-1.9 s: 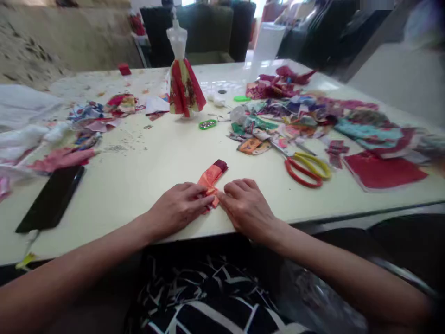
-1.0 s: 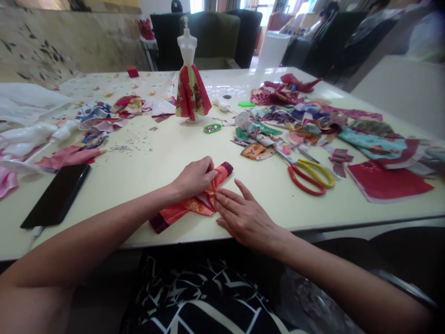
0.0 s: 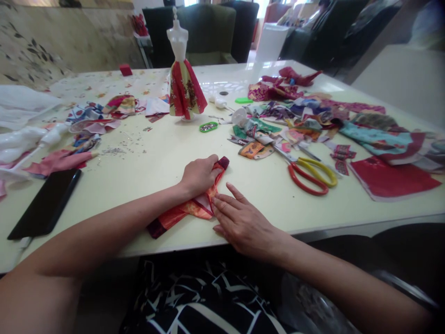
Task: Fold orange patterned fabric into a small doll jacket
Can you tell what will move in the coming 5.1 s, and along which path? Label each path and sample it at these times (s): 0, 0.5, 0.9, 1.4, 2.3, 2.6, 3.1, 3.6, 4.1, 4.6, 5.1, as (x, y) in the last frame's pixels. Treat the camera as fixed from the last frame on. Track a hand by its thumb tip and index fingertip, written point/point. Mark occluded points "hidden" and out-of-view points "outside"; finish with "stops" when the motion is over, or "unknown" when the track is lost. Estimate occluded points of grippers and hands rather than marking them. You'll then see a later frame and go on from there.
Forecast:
orange patterned doll jacket: (200, 203) (200, 199) (200, 199) (199, 199) (206, 201) (198, 202) (199, 203) (182, 207) (178, 207) stops
left hand: (220, 168)/(216, 169) (221, 168)/(217, 165) (223, 164)/(220, 164) (220, 162)/(217, 162) (214, 200)/(219, 175) (202, 180)/(211, 163) (189, 215)/(195, 186) (148, 215)/(172, 209) (163, 233)/(176, 207) (161, 238)/(177, 217) (176, 230)/(173, 228)
right hand: (214, 226)/(211, 212) (215, 225)/(210, 213) (215, 226)/(211, 213) (214, 227)/(211, 214) (226, 216)/(218, 215) (221, 223)/(211, 207) (229, 209)/(218, 199) (203, 185)/(199, 188) (197, 214)/(182, 195) (202, 226)/(187, 214) (182, 225)/(188, 225)

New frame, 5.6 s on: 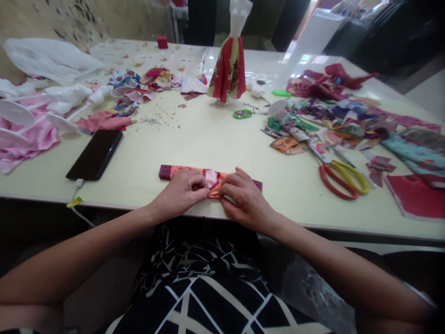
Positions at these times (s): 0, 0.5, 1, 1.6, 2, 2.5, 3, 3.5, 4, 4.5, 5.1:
left hand: (210, 188)/(205, 197) (216, 192)/(218, 200) (210, 207)/(222, 203) (203, 211)/(221, 202) (204, 214)/(221, 205) (202, 214)/(218, 214) (212, 216)/(228, 209) (219, 198)/(220, 197) (222, 198)/(221, 194) (219, 197)/(219, 200) (218, 200)/(219, 210)
right hand: (224, 198)/(220, 202) (222, 192)/(222, 197) (220, 187)/(222, 193) (215, 191)/(213, 189) (224, 178)/(217, 177) (220, 173)/(221, 176) stops

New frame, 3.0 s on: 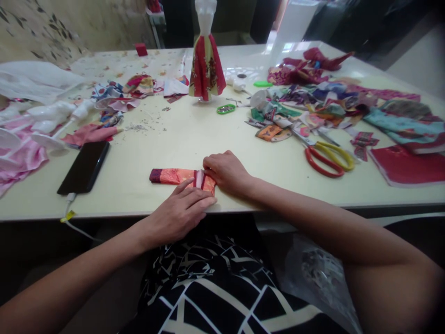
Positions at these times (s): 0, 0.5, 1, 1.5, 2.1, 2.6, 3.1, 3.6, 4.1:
left hand: (203, 212)/(217, 202) (207, 193)/(208, 192) (211, 193)/(210, 189) (209, 193)/(208, 196) (207, 195)/(209, 205) (211, 199)/(214, 199) (207, 198)/(212, 193) (205, 208)/(217, 197) (202, 199)/(207, 191)

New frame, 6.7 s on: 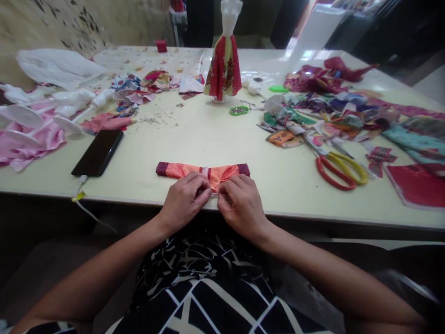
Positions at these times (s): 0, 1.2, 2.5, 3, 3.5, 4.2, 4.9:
orange patterned doll jacket: (211, 177) (211, 178) (211, 179) (211, 178) (196, 178) (186, 176) (190, 169)
left hand: (209, 189)/(209, 191) (207, 186)/(208, 189) (210, 192)/(213, 189) (212, 190)/(213, 192) (184, 183)/(182, 178) (189, 184)/(190, 182) (181, 175)/(179, 174)
right hand: (222, 192)/(222, 198) (222, 197)/(218, 204) (223, 195)/(216, 201) (223, 184)/(217, 176) (208, 178)/(214, 183) (188, 178)/(191, 173) (196, 157)/(199, 161)

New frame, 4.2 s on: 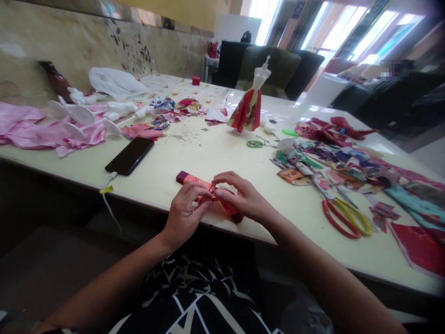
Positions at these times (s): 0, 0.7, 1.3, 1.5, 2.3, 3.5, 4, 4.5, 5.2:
orange patterned doll jacket: (211, 191) (214, 186) (216, 184) (216, 185) (214, 190) (209, 190) (211, 191) stops
left hand: (211, 199)/(212, 197) (205, 189)/(203, 188) (212, 188)/(210, 188) (210, 188)/(210, 188) (212, 190)/(211, 186) (209, 190)/(209, 188) (212, 194)/(209, 184) (211, 191)/(213, 190) (210, 186)/(209, 190)
right hand: (214, 194)/(214, 189) (222, 177)/(223, 181) (225, 176)/(228, 177) (222, 179)/(223, 173) (216, 185)/(216, 184) (215, 196)/(214, 198) (215, 189)/(216, 193) (221, 185)/(222, 190) (219, 184)/(222, 190)

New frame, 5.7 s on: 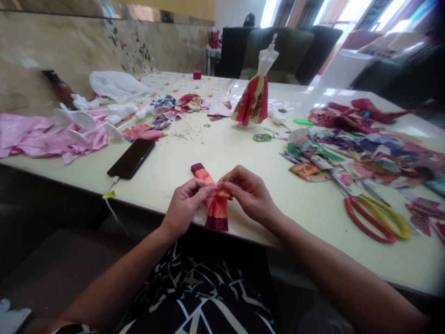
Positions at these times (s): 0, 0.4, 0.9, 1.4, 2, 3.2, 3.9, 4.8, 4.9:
orange patterned doll jacket: (216, 196) (217, 197) (217, 197) (217, 198) (219, 206) (219, 193) (221, 203) stops
left hand: (212, 188)/(212, 192) (214, 189)/(212, 192) (215, 191)/(213, 193) (214, 194)/(216, 195) (217, 201)/(222, 198) (214, 192)/(216, 189) (211, 226)/(222, 222) (211, 231)/(223, 223) (212, 230)/(224, 217)
right hand: (223, 184)/(229, 188) (222, 183)/(223, 187) (220, 190)/(224, 189) (219, 190)/(224, 193) (216, 193)/(219, 198) (223, 189)/(221, 193) (246, 224)/(240, 223) (246, 223)/(232, 213) (240, 222)/(228, 211)

